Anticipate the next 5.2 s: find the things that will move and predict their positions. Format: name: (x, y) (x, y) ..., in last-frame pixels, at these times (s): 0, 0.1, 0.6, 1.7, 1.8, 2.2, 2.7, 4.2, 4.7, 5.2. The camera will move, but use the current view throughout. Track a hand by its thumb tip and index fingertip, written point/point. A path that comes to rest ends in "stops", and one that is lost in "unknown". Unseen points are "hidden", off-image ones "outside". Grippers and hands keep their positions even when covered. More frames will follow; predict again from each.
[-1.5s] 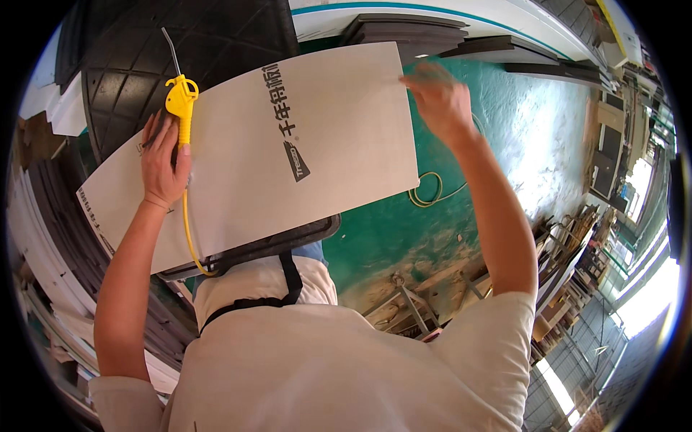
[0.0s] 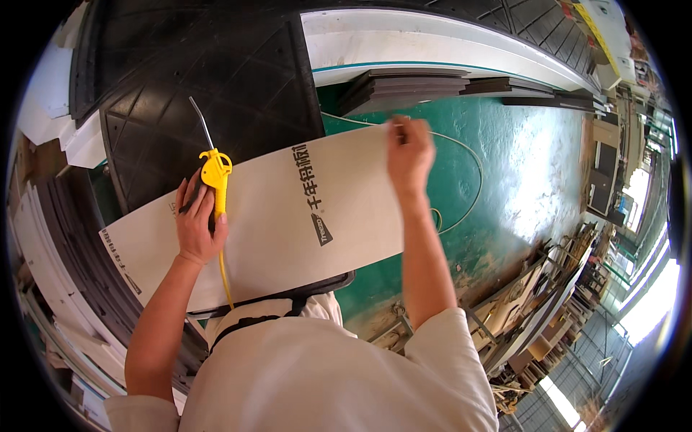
white printed board: (270, 219) (270, 218) (271, 218) (257, 226) (258, 227) (237, 234) (250, 225) (248, 220) (247, 220) (254, 226)
yellow air blow gun: (216, 173) (217, 171) (217, 172) (225, 170) (225, 169) (96, 252) (119, 268) (131, 263) (136, 262) (131, 267)
small metal scraper blade: (399, 131) (364, 135) (414, 119) (254, 146) (271, 148) (390, 119) (197, 170) hidden hidden (110, 231)
left hand: (220, 215)/(210, 184) (219, 214)/(210, 183) (220, 213)/(210, 182) (227, 211)/(220, 183) (230, 210)/(221, 182) (128, 267)/(118, 251) (138, 278)/(139, 267) (147, 276)/(154, 273) stops
right hand: (391, 125)/(394, 122) (362, 130)/(364, 128) (411, 128)/(415, 125) (266, 158)/(261, 155) (277, 152)/(276, 148) (387, 120)/(391, 118) (202, 168)/(205, 167) (110, 233)/(109, 231) (117, 227)/(116, 220) (112, 230)/(111, 228)

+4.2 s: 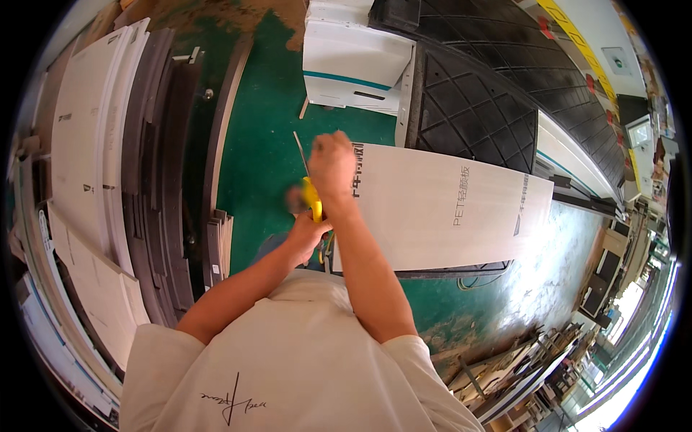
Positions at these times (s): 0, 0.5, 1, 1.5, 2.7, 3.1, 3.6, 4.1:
white printed board: (454, 207) (454, 207) (456, 213) (440, 210) (452, 179) (443, 189) (440, 179) (438, 180)
yellow air blow gun: (310, 195) (317, 197) (305, 199) (283, 202) (316, 248) (317, 251) (306, 261) (318, 274)
small metal scraper blade: hidden hidden (345, 145) hidden (350, 123) (341, 125) hidden hidden
left hand: (340, 217)/(340, 218) (344, 218)/(341, 220) (339, 217)/(333, 221) (311, 212)/(307, 221) (342, 261)/(340, 255) (343, 259)/(340, 252) (338, 256)/(338, 251) (356, 272)/(343, 250)
right hand: (323, 146)/(322, 144) (344, 147)/(347, 140) (351, 146)/(353, 143) (534, 173)/(534, 174) (357, 133)/(357, 128) (349, 129)/(347, 126) (339, 225)/(337, 225) (334, 263)/(334, 263)

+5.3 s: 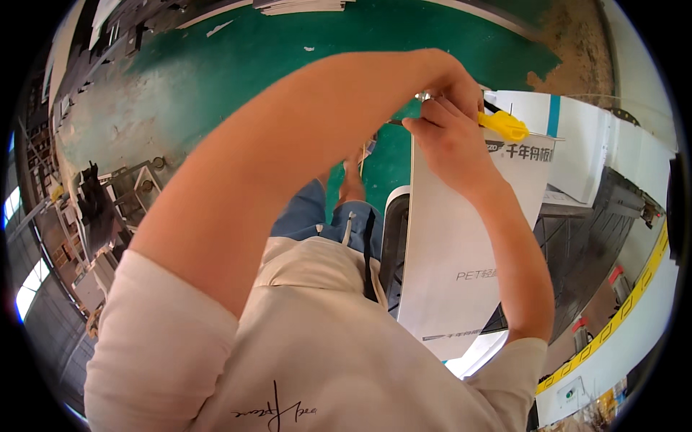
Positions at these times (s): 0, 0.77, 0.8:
right hand: (417, 134)/(412, 126) (415, 270)/(405, 261) (414, 279)/(404, 271)

